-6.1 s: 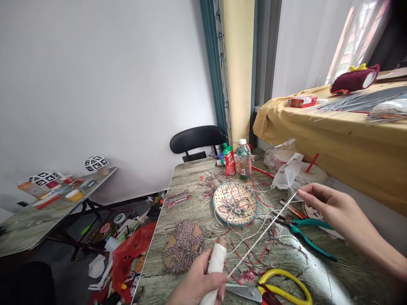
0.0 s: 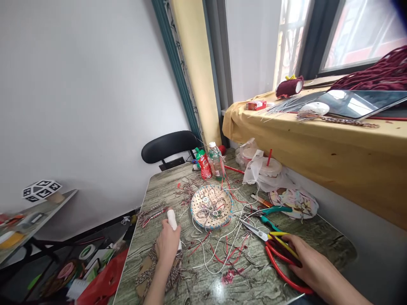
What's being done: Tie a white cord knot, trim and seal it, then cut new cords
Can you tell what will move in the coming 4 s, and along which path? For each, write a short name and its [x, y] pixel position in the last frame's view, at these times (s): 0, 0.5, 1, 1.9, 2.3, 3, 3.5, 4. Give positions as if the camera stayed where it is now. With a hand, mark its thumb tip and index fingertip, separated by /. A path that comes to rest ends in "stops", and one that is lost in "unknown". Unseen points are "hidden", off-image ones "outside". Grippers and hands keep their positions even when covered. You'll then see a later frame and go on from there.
white cord spool: [174, 226] [176, 223] [174, 236] [174, 236] [174, 236] [174, 236] [174, 236] hidden
length of white cord: [221, 250] [221, 250] [224, 241] [238, 212] [228, 178] [210, 185] [188, 176] [216, 182]
left hand: [178, 223]/[172, 221] [181, 219]/[175, 216] [217, 262]/[220, 266] [239, 201]/[238, 192] [214, 155]/[223, 157] [180, 143]/[183, 143] [166, 140]/[170, 136] [182, 144]/[186, 145]

